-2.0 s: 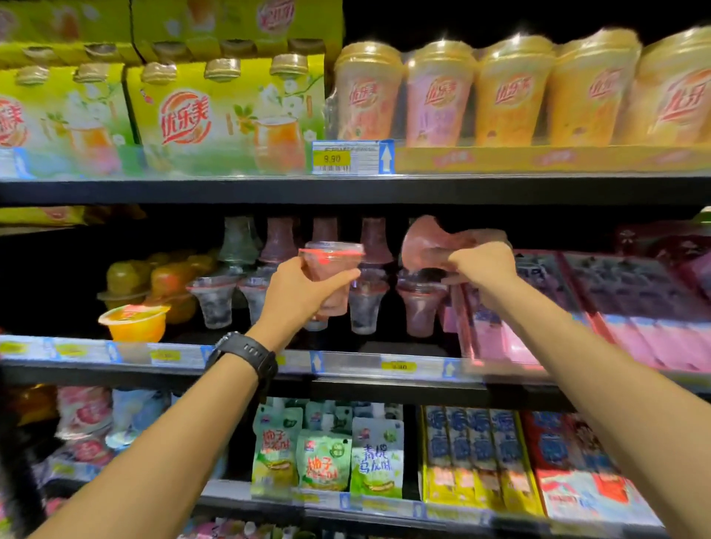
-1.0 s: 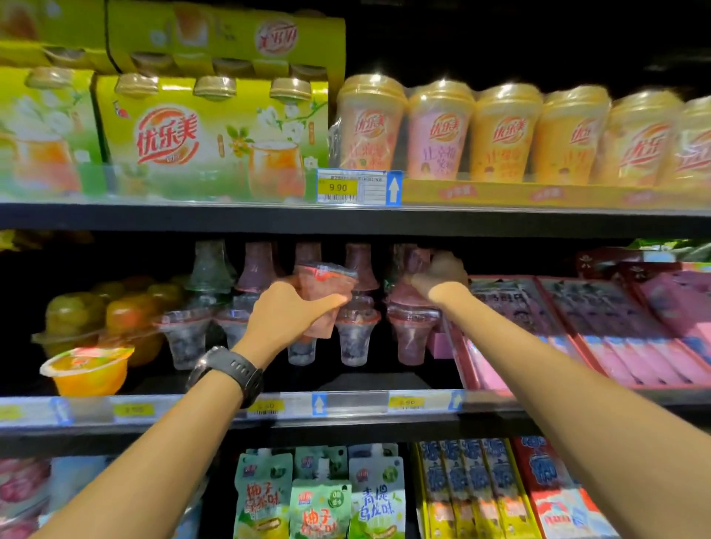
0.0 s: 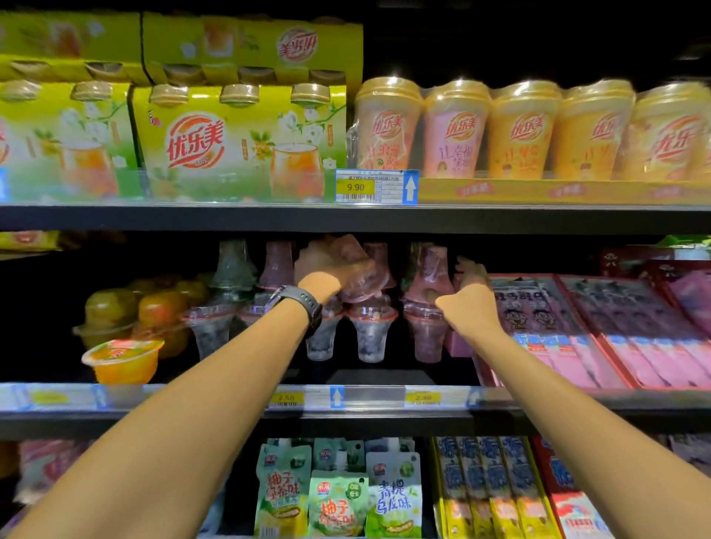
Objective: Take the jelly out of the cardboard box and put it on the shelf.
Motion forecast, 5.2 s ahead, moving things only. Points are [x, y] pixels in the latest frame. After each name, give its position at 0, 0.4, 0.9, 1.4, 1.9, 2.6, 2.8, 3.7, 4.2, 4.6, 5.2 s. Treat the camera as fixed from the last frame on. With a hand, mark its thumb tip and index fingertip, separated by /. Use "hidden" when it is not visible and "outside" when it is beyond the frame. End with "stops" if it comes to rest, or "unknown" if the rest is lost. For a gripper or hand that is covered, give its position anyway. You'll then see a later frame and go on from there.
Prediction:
pink jelly cup: [358, 269] [374, 271] [375, 273] [374, 275] [374, 275] [374, 275] [374, 275] [374, 275] [376, 272] [377, 271] [310, 271]
pink jelly cup: [430, 277] [430, 276] [429, 274] [431, 275] [431, 275] [431, 275] [431, 275] [431, 275] [429, 275] [427, 274] [362, 271]
left hand: [384, 261]/[344, 276] [388, 268]/[356, 272] [391, 273]/[360, 275] [370, 231]/[363, 246] [361, 257]/[365, 246] [349, 282]/[349, 259] [357, 296]/[345, 261] [376, 299]/[343, 255] [390, 284]/[351, 278] [391, 280]/[363, 289] [322, 279]/[295, 289]
right hand: [423, 292]/[457, 260] [421, 277]/[449, 278] [422, 275]/[444, 270] [460, 242]/[463, 244] [444, 249]/[444, 242] [459, 290]/[467, 254] [437, 297]/[449, 283] [430, 310]/[460, 304] [418, 276]/[448, 275] [418, 277]/[439, 286] [354, 275]/[377, 283]

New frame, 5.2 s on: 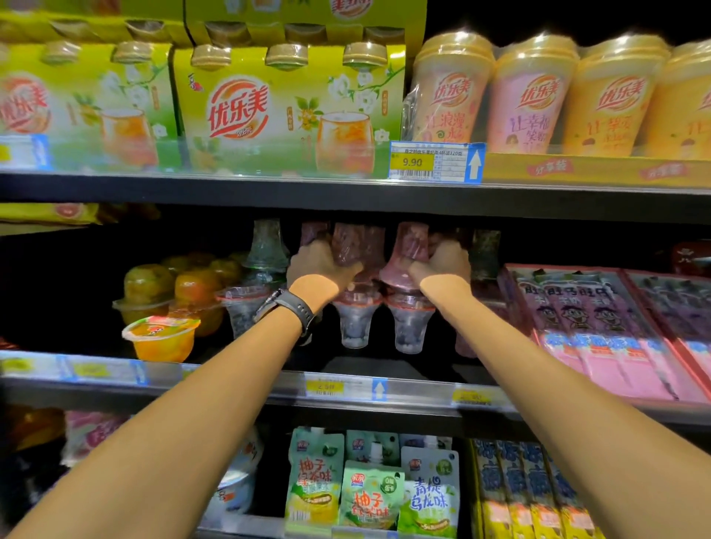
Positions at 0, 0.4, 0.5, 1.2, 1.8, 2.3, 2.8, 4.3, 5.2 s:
pink jelly cup: [350, 255] [308, 253] [306, 252] [298, 255] stops
pink jelly cup: [407, 257] [360, 259] stops
pink jelly cup: [445, 254] [445, 254] [445, 254] [445, 254] [434, 259] [424, 256] [414, 251] stops
left hand: [361, 263]/[332, 273] [317, 262]/[286, 267] [315, 263]/[284, 265] [320, 263]/[286, 275] [334, 269]/[289, 226] [406, 306]/[398, 281] [420, 310]/[412, 283] [414, 314]/[393, 302] [434, 309]/[418, 275]
right hand: [395, 260]/[421, 270] [352, 261]/[373, 261] [345, 260]/[367, 264] [345, 257]/[371, 263] [444, 247]/[454, 246] [422, 255]/[430, 245] [414, 246]/[414, 230] [505, 291]/[523, 266] [455, 247]/[473, 226]

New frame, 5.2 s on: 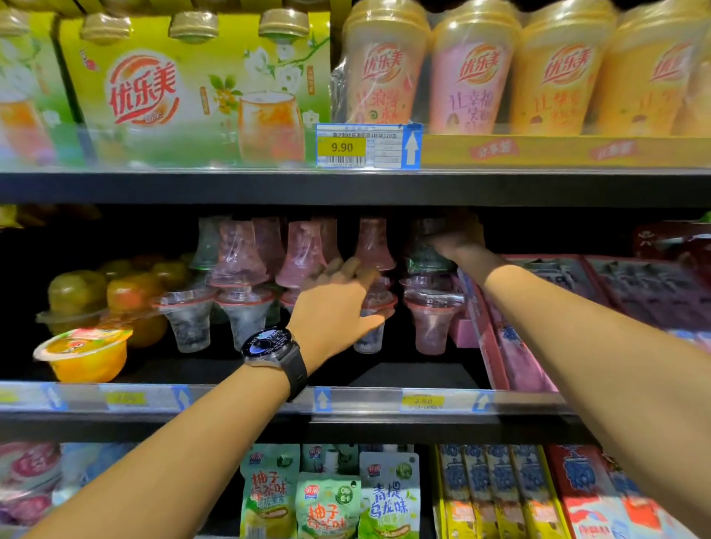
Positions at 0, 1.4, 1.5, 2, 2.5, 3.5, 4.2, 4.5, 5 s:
left hand: [389, 307]/[373, 271] [373, 311]/[351, 283] [365, 319]/[344, 275] [192, 508]/[149, 432] outside outside outside outside outside
right hand: [416, 239]/[436, 215] [404, 322]/[423, 294] [392, 333]/[411, 299] [233, 519]/[248, 415] outside outside outside outside outside

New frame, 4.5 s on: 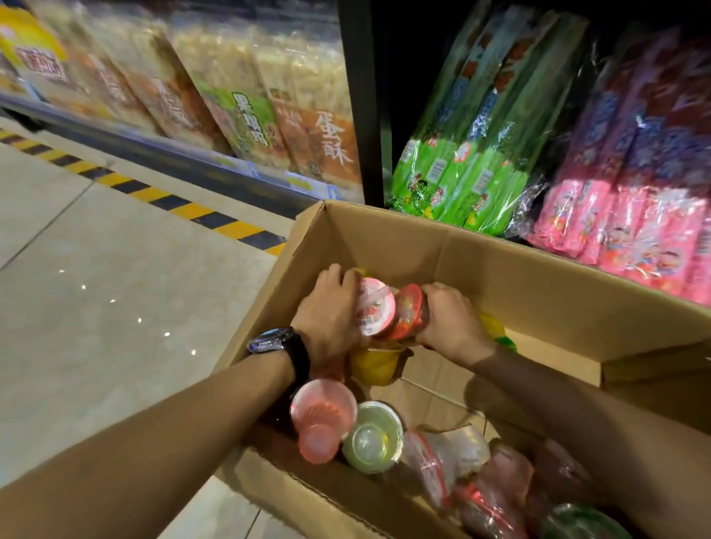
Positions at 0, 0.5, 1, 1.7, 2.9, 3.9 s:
pink jelly cup: [372, 308] [370, 277] hidden hidden hidden hidden
pink jelly cup with red rim: [409, 312] [452, 289] hidden hidden hidden hidden
left hand: [371, 335]/[356, 287] [392, 303]/[360, 247] unknown
right hand: [404, 337]/[413, 308] [437, 324]/[453, 274] unknown

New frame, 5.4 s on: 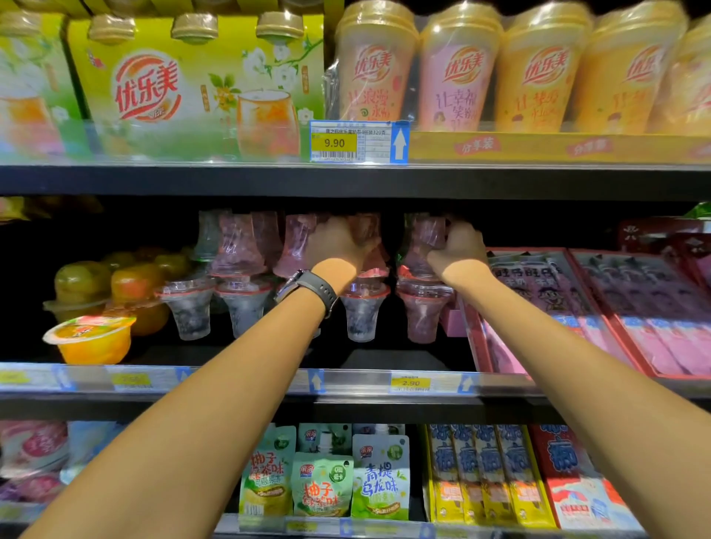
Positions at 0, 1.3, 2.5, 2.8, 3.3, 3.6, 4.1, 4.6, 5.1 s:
left hand: [381, 237]/[347, 244] [280, 353]/[251, 303] outside outside outside outside outside outside outside
right hand: [416, 244]/[435, 248] [293, 375]/[315, 304] outside outside outside outside outside outside outside

